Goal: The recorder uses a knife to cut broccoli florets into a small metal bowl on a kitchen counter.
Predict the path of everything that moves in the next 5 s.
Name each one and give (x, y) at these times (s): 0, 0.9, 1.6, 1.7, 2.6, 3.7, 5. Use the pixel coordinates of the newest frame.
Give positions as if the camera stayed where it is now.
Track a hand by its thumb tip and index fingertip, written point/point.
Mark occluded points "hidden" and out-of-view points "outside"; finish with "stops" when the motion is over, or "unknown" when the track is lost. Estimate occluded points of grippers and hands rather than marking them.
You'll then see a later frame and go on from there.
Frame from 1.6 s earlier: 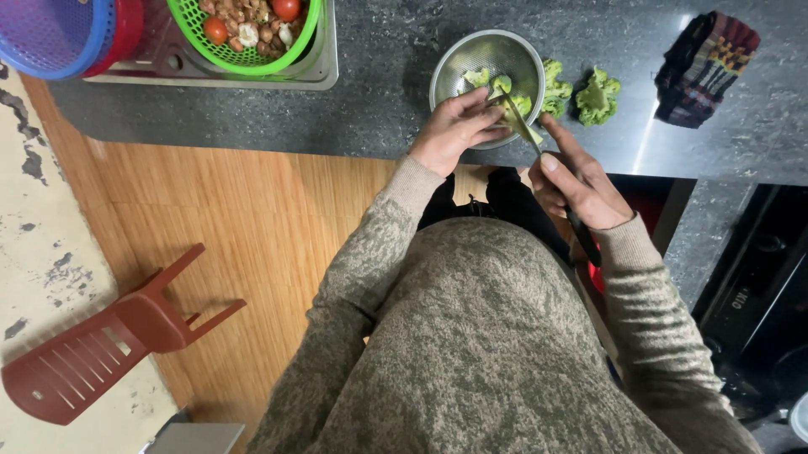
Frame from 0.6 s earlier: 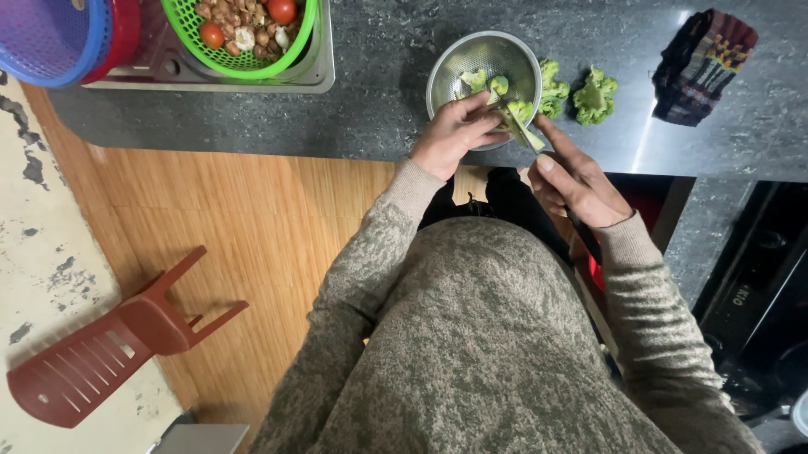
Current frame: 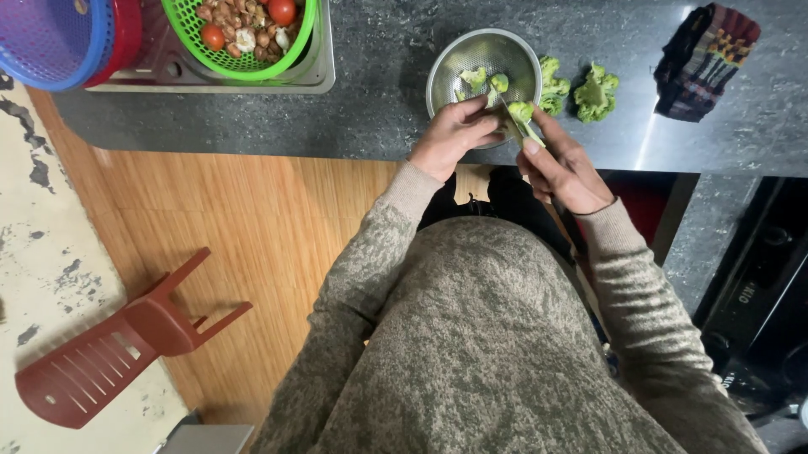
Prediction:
long dark kitchen knife: (530, 146) (527, 141) (536, 114) (520, 110) (634, 178) (616, 119) (569, 104)
small broccoli floret: (516, 117) (493, 132) (467, 114) (476, 97) hidden hidden hidden
large broccoli piece: (552, 86) (552, 86) (552, 86) (552, 86) (505, 90) (521, 108) (515, 115)
left hand: (496, 120)/(506, 102) (477, 132)/(489, 110) (467, 115)/(452, 86) (471, 103)/(449, 76) (532, 76)/(545, 35) (561, 93)/(522, 46) (517, 124)/(512, 95)
right hand: (526, 143)/(530, 104) (543, 136)/(510, 144) (540, 96)/(521, 82) (526, 96)/(519, 86) (618, 175)/(605, 163) (581, 129)/(579, 102) (530, 127)/(530, 101)

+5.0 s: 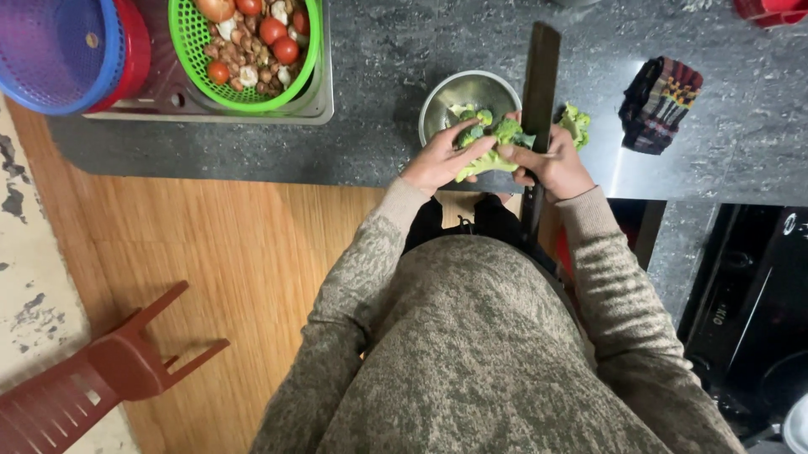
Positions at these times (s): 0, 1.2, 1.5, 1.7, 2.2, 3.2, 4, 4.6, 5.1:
long dark kitchen knife: (535, 130) (533, 144) (513, 138) (510, 139) (551, 111) (521, 128) (514, 127) stops
large broccoli piece: (489, 143) (461, 139) (473, 140) (477, 137) (462, 150) (480, 139) (479, 128) stops
left hand: (491, 147)/(485, 123) (457, 151)/(452, 121) (478, 165)/(463, 117) (482, 161)/(462, 121) (462, 157)/(442, 133) (470, 155)/(457, 120) (474, 148)/(457, 107) stops
right hand: (502, 149)/(501, 127) (500, 139)/(518, 103) (484, 161)/(491, 124) (483, 153)/(491, 119) (519, 114)/(531, 92) (491, 151)/(496, 128) (485, 148)/(495, 128) (484, 141)/(489, 128) (491, 138)/(491, 127)

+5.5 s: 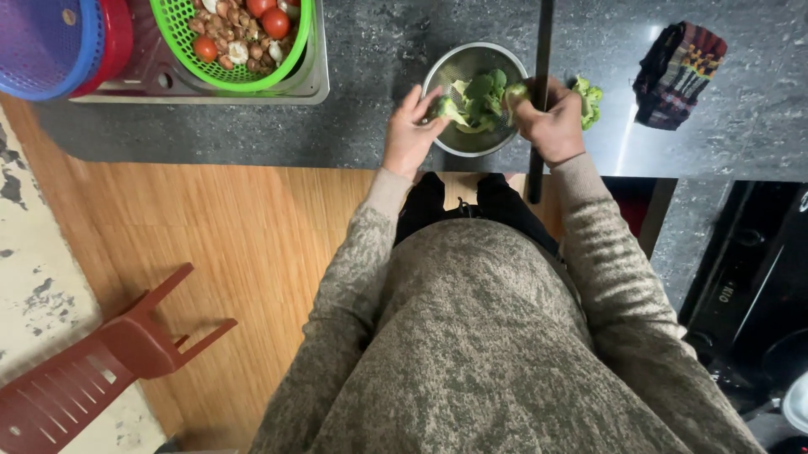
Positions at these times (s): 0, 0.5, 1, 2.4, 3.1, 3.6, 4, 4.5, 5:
long dark kitchen knife: (540, 91) (535, 124) (540, 121) (514, 139) (511, 142) (513, 146) (515, 143) (514, 142) (496, 141)
large broccoli piece: (448, 110) (485, 93) (489, 79) (485, 78) (490, 75) (503, 83) (515, 89) (514, 101) (495, 103)
left hand: (448, 118)/(419, 80) (485, 105)/(468, 66) (458, 92)/(432, 57) (465, 86)/(465, 66) (464, 84)/(460, 56) (461, 93)/(454, 67) (472, 100)/(475, 70) (480, 110)/(490, 93) (468, 123)/(472, 99)
right hand: (512, 97)/(515, 99) (506, 119)/(513, 106) (512, 117)/(514, 105) (518, 149)/(512, 120) (517, 162)/(512, 133) (512, 159)/(512, 125) (516, 156)/(517, 121) (515, 152)/(525, 110) (494, 145)/(499, 108)

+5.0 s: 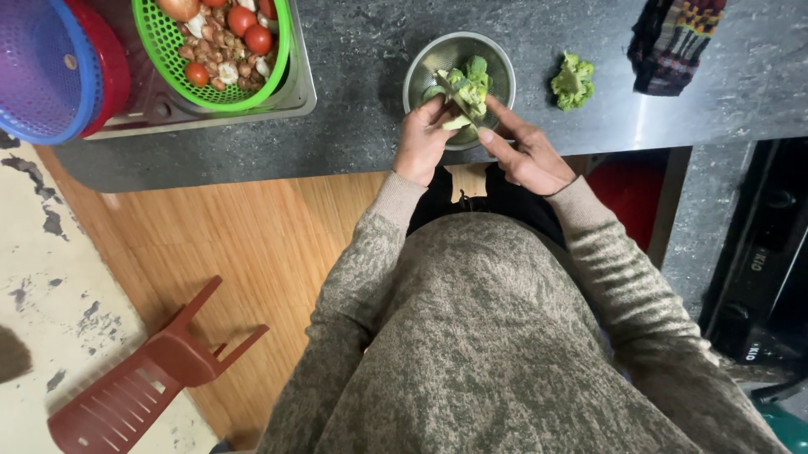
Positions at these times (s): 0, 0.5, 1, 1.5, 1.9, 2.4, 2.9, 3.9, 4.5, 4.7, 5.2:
long dark kitchen knife: (487, 132) (487, 134) (495, 132) (509, 135) (503, 143) (537, 135) (549, 137) (542, 131) (521, 137) (527, 140) (521, 150)
large broccoli piece: (466, 100) (465, 102) (462, 114) (457, 117) (478, 103) (478, 103) (513, 80) (514, 93) (471, 107) (465, 107) (460, 110)
left hand: (461, 115)/(462, 90) (460, 115)/(462, 94) (454, 123)/(457, 99) (444, 120)/(445, 96) (445, 114)/(438, 93) (475, 79)/(468, 53) (496, 66)/(477, 47) (461, 98)/(441, 55) (460, 98)/(439, 71) (460, 98)/(447, 67) (462, 95)/(438, 61)
right hand: (484, 137)/(489, 98) (484, 138)/(492, 98) (494, 124)/(479, 107) (513, 109)/(497, 142) (496, 123)/(484, 143) (542, 118)/(533, 141) (552, 113)/(533, 131) (543, 102)/(528, 131) (523, 123)/(511, 144) (527, 125)/(504, 113) (518, 137)/(500, 112)

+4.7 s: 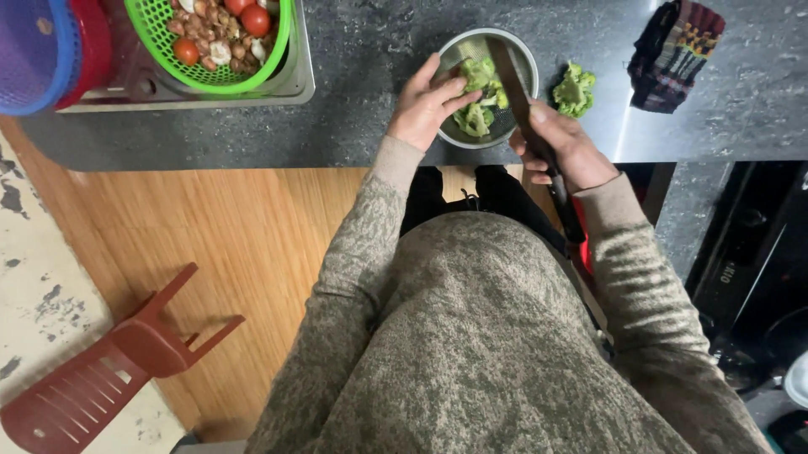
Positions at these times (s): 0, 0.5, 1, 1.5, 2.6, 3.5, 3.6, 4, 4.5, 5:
long dark kitchen knife: (529, 126) (523, 136) (524, 141) (523, 141) (526, 133) (526, 132) (526, 132) (523, 127) (521, 127) (526, 143)
large broccoli piece: (480, 77) (474, 80) (477, 77) (478, 77) (492, 83) (495, 79) (495, 79) (501, 83) (502, 85) (494, 86)
left hand: (461, 82)/(448, 50) (463, 79)/(439, 44) (466, 77)/(437, 39) (469, 79)/(444, 39) (483, 89)/(475, 54) (483, 85)/(485, 52) (480, 85)/(482, 55) (483, 89)/(485, 75) (485, 87)/(492, 66) (452, 106)/(455, 85)
right hand: (532, 110)/(507, 99) (523, 121)/(503, 97) (524, 128)/(505, 105) (522, 131)/(506, 110) (526, 128)/(517, 102) (528, 128)/(522, 100) (527, 129)/(521, 99) (522, 123)/(516, 96) (521, 122)/(524, 82) (494, 122)/(507, 82)

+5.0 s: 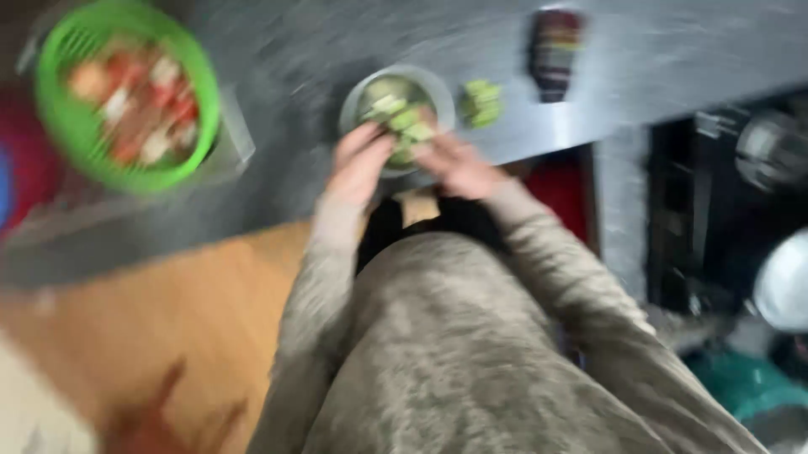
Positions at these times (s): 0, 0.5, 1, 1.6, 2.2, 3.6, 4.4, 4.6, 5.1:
long dark kitchen knife: (455, 161) (466, 168) (450, 159) (426, 145) (529, 151) (394, 99) (384, 97) (371, 112) (381, 84)
large broccoli piece: (404, 122) (458, 145) (416, 154) (411, 91) (411, 91) hidden hidden hidden hidden
round broccoli piece: (481, 102) (481, 102) (481, 102) (481, 102) (419, 93) (377, 118) (353, 143) stops
left hand: (382, 142)/(381, 122) (474, 134)/(483, 123) (388, 124)/(401, 114) (341, 90)/(335, 63) (439, 91)/(420, 53) (375, 132)/(360, 87) (344, 136)/(337, 100) (354, 137)/(355, 103) (344, 117)/(350, 104)
right hand: (417, 151)/(422, 112) (459, 143)/(447, 118) (401, 127)/(379, 118) (426, 121)/(418, 152) (523, 139)/(499, 156) (376, 129)/(368, 102) (373, 124)/(374, 103) (359, 143)/(357, 120) (371, 109)/(378, 86)

